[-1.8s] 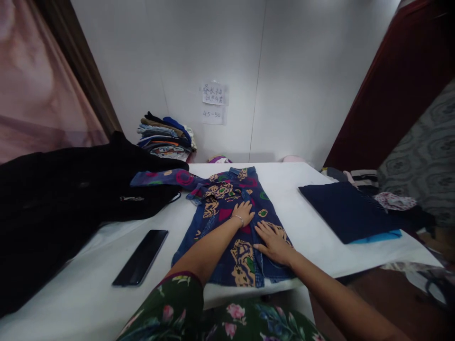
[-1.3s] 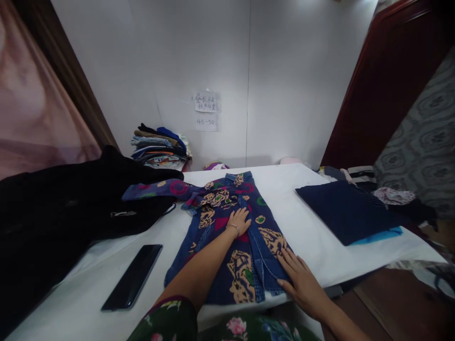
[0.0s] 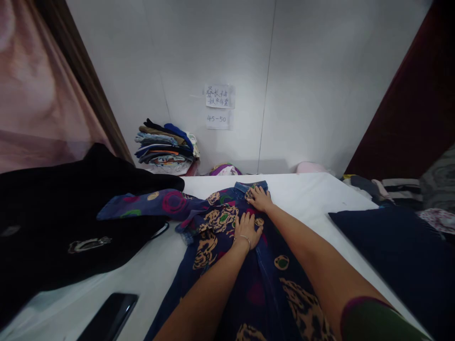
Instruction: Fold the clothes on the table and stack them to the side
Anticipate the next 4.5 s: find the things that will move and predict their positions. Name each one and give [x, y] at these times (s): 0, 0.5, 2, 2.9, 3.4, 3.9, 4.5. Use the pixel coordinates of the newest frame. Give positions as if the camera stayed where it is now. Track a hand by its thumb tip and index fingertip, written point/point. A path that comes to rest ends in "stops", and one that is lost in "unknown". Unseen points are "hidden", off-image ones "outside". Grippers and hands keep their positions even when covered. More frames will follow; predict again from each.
blue patterned denim-trimmed shirt: [238, 248] [238, 248] [234, 253] [240, 277] [240, 257] [239, 251] [235, 249]
left hand: [262, 227]/[254, 215] [262, 227]/[254, 215] [195, 220]/[190, 222] [287, 263]/[278, 255] [321, 310]/[307, 299] [342, 333]/[330, 318] [325, 331]/[318, 289]
right hand: [248, 199]/[251, 189] [253, 197]/[258, 191] [256, 229]/[261, 218] unknown

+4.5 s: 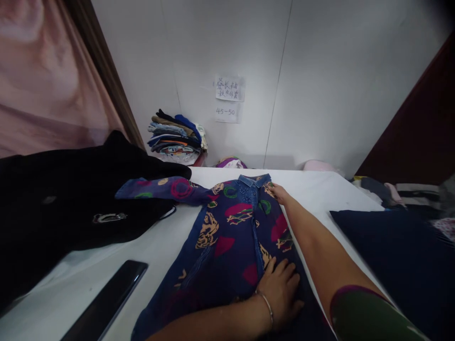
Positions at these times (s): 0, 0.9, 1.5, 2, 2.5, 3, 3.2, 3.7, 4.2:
blue patterned denim-trimmed shirt: [235, 237] [234, 238] [245, 241] [244, 242] [244, 243] [245, 247] [247, 249] [248, 249] [243, 252]
left hand: [311, 313]/[309, 277] [267, 224]/[267, 220] [250, 215]/[250, 216] [248, 215]/[250, 212] [246, 217]/[249, 213] [247, 216]/[249, 213] [248, 216]/[251, 212] [253, 219]/[250, 219] [260, 239]/[256, 244]
right hand: [267, 188]/[266, 185] [276, 199]/[279, 194] [275, 208]/[274, 200] [273, 195]/[275, 188] [266, 193]/[268, 188] [284, 238]/[287, 222] [300, 275]/[303, 251] [321, 324]/[317, 281] [321, 326]/[317, 283]

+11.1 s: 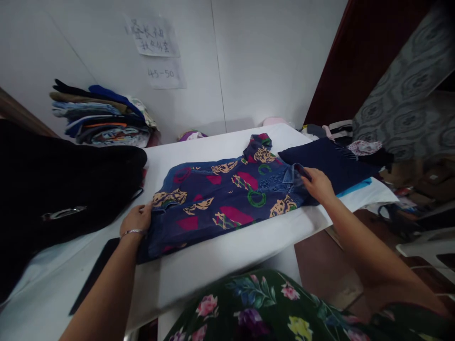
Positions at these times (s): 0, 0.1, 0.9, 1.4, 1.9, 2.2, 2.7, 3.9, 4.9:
blue patterned denim-trimmed shirt: [227, 195] [227, 196] [225, 196] [228, 193] [227, 191] [227, 189] [228, 189] [240, 192] [241, 190]
left hand: [153, 204]/[147, 208] [154, 206]/[149, 207] [247, 189]/[242, 192] [244, 184]/[240, 190] [257, 189]/[254, 190] [256, 186]/[252, 190] [256, 185]/[252, 189] [175, 241]/[170, 231] [161, 213]/[167, 209]
right hand: [301, 179]/[300, 171] [291, 184]/[287, 179] [271, 215]/[266, 214] [271, 215]/[267, 218] [279, 214]/[272, 211] [286, 209]/[276, 206] [291, 203]/[284, 202] [264, 216]/[260, 202] unknown

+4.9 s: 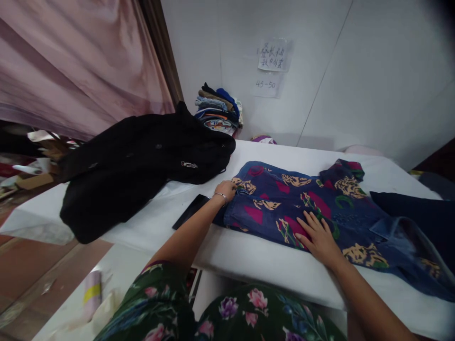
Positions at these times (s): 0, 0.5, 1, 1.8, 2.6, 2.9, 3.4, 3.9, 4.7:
left hand: [234, 191]/[237, 190] [243, 193]/[247, 190] [239, 189]/[244, 190] [233, 191]/[228, 187] [227, 196]/[230, 191] [224, 196]/[228, 195] [229, 189]/[230, 189] [234, 188]/[236, 190] [224, 188]/[229, 185]

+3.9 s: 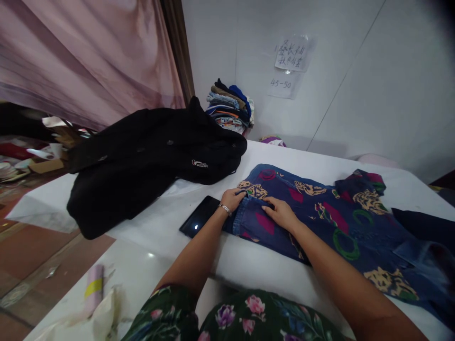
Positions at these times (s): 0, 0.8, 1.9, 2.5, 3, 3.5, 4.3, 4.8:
blue patterned denim-trimmed shirt: [317, 217] [317, 216] [306, 213] [293, 214] [306, 219] [311, 219] [323, 220] [322, 229]
left hand: [245, 192]/[247, 194] [235, 191]/[240, 188] [253, 205]/[253, 194] [260, 217]/[261, 203] [265, 219]/[264, 204] [276, 171]/[281, 166] [266, 168]/[267, 166] [255, 200]/[262, 198]
right hand: [264, 207]/[261, 201] [257, 219]/[251, 212] [324, 230]/[324, 213] [357, 167]/[359, 173] [399, 181]/[393, 177] [387, 196]/[388, 197] [445, 190]/[431, 185] unknown

